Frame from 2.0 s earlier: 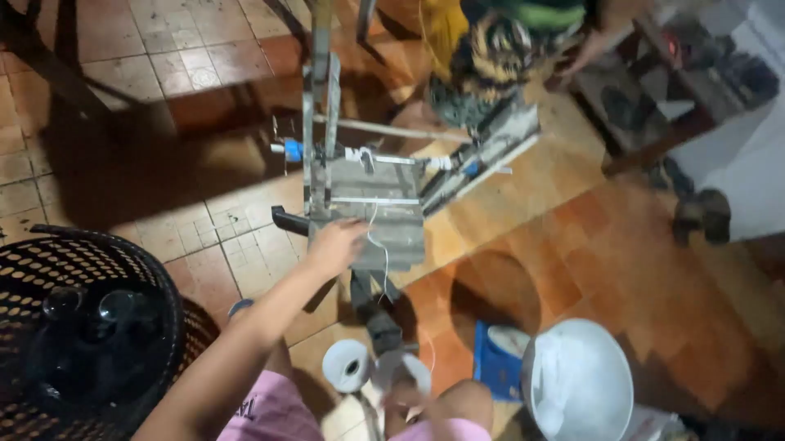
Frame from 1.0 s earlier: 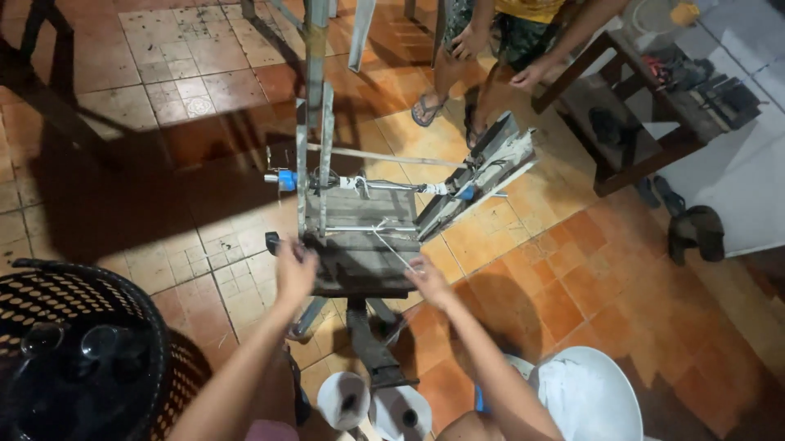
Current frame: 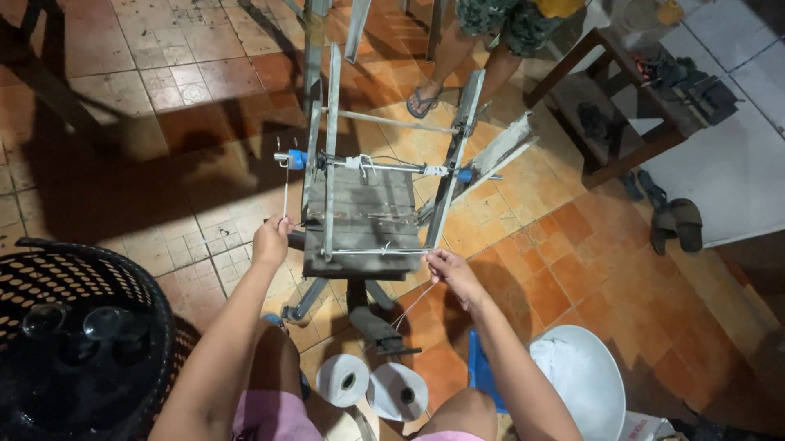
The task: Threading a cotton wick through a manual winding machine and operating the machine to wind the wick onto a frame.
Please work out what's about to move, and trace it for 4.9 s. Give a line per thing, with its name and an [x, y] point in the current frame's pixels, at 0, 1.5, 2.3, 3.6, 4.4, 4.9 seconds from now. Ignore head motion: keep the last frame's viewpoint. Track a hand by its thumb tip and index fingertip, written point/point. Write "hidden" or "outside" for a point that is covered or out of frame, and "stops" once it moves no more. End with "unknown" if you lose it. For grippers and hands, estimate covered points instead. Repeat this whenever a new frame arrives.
metal winding frame with hand crank: [390, 174] [395, 192] [416, 167] [387, 169] [392, 160] [384, 169]
white cotton wick: [411, 254] [433, 291] [434, 235] [410, 206] [412, 211] [407, 206]
left hand: [287, 220]/[289, 221] [301, 224]/[310, 222] [288, 165]/[298, 157] [252, 99]/[245, 96] [291, 224]/[290, 206] [261, 45]/[264, 49]
right hand: [428, 256]/[426, 259] [440, 340]/[432, 350] [421, 297]/[413, 305] [397, 280]/[388, 286] [397, 274]/[387, 279] [392, 293]/[385, 304]

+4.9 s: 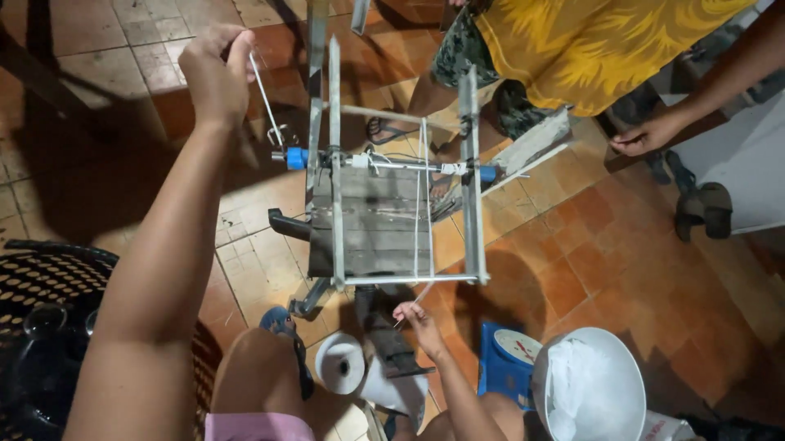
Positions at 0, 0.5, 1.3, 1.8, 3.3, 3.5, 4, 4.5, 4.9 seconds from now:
metal winding frame with hand crank: [399, 178] [409, 187] [417, 186] [427, 179] [406, 165] [408, 167] [414, 192] [407, 186] [434, 166]
white cotton wick: [424, 220] [453, 236] [467, 229] [475, 208] [429, 175] [435, 196] [434, 222] [426, 217] [469, 212]
left hand: [250, 34]/[254, 39] [232, 55]/[233, 57] [240, 80]/[234, 67] [258, 113]/[258, 94] [295, 218]/[293, 224] [294, 239]/[297, 246] [305, 261]/[304, 254] [265, 39]/[251, 1] [249, 138]/[251, 121]
right hand: [405, 306]/[396, 316] [413, 309]/[407, 320] [417, 296]/[408, 309] [460, 256]/[442, 258] [422, 278]/[411, 289] [413, 283]/[403, 295] [411, 291]/[400, 304] [419, 303]/[410, 316] [419, 311]/[410, 323]

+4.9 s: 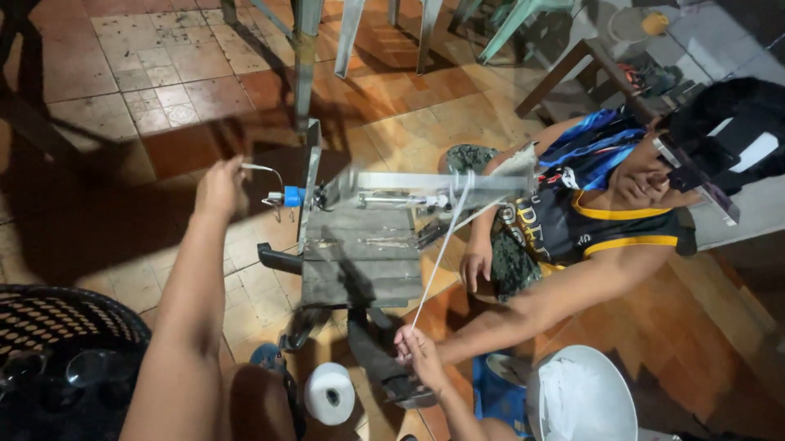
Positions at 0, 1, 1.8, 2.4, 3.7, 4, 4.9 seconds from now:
metal winding frame with hand crank: [415, 192] [389, 206] [399, 221] [384, 202] [387, 205] [386, 210] [389, 204]
white cotton wick: [449, 233] [402, 228] [436, 239] [405, 215] [409, 233] [417, 238] [406, 205]
left hand: [241, 173]/[242, 157] [309, 148]/[301, 124] [238, 135]/[248, 119] [291, 265]/[291, 237] [249, 158]/[268, 122] [271, 150]/[279, 106] [289, 222]/[295, 208]

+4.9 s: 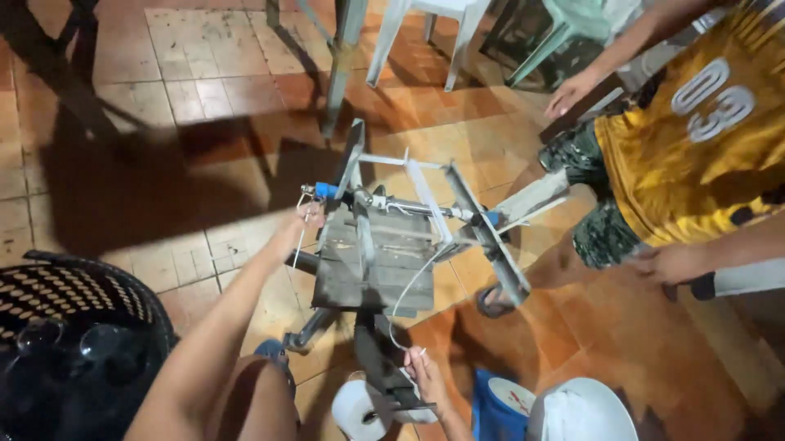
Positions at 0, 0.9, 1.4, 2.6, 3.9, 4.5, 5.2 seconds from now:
white cotton wick: [432, 218] [447, 252] [455, 232] [433, 227] [449, 241] [434, 219] [447, 247]
left hand: [319, 221]/[325, 209] [284, 97]/[288, 102] [306, 278]/[302, 286] [270, 169]/[259, 195] [300, 216]/[295, 205] [333, 245]/[344, 236] [277, 102]/[267, 89]
right hand: [413, 352]/[407, 367] [418, 349]/[412, 366] [420, 349]/[413, 364] [432, 350]/[425, 364] [427, 356]/[420, 372] [420, 361]/[414, 377] [419, 351]/[413, 366]

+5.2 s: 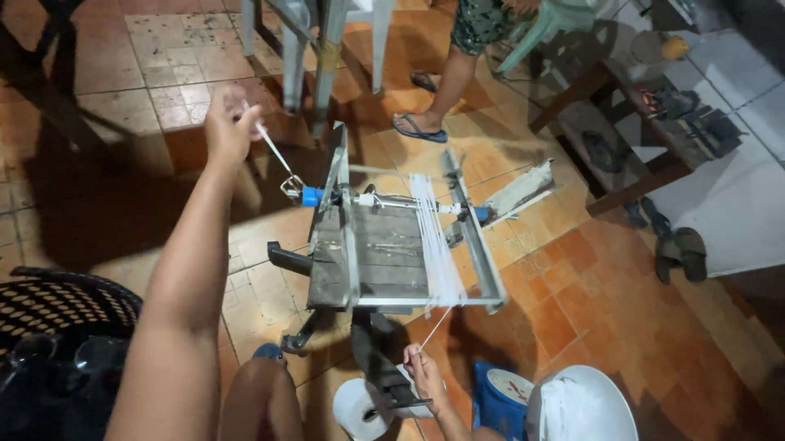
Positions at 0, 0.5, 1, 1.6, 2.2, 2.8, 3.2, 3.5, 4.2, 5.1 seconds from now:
metal winding frame with hand crank: [405, 223] [404, 205] [405, 216] [415, 221] [415, 221] [406, 203] [408, 217] [403, 217] [405, 203] [403, 225]
white cotton wick: [435, 245] [426, 196] [422, 228] [456, 225] [455, 227] [428, 185] [422, 222] [421, 235] [430, 185] [435, 244]
left hand: [256, 108]/[245, 95] [277, 257]/[285, 265] [285, 176]/[307, 189] [209, 161]/[209, 157] [230, 157]/[230, 148] [274, 257]/[280, 261] [319, 277]/[321, 253] [280, 111]/[282, 96] [277, 237]/[281, 239] [250, 104]/[254, 105]
right hand: [412, 349]/[407, 364] [412, 351]/[405, 366] [414, 349]/[408, 363] [412, 353]/[405, 368] [424, 358]/[418, 377] [421, 352]/[414, 368] [423, 354]/[416, 372] [413, 350]/[408, 366] [409, 352]/[404, 367] [416, 363]/[412, 378]

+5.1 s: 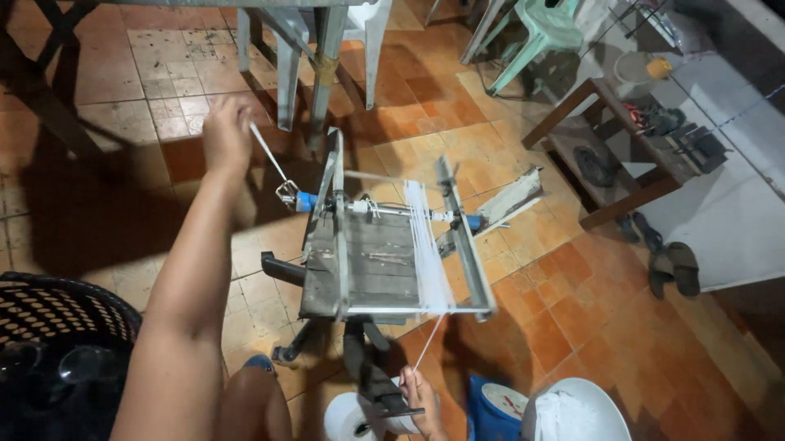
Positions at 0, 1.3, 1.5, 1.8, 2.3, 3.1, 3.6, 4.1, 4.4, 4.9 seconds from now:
metal winding frame with hand crank: [395, 230] [396, 222] [405, 229] [398, 212] [400, 218] [410, 235] [409, 197] [403, 219] [397, 221] [393, 222]
white cotton wick: [427, 251] [416, 247] [439, 248] [420, 196] [414, 227] [447, 240] [437, 184] [418, 221] [412, 237] [412, 243]
left hand: [246, 110]/[250, 111] [268, 97]/[276, 74] [232, 131]/[240, 133] [262, 241]/[265, 246] [318, 212]/[324, 189] [229, 175]/[217, 147] [253, 209]/[250, 215] [271, 282]/[281, 278] [221, 140]/[213, 168] [225, 226]/[233, 244]

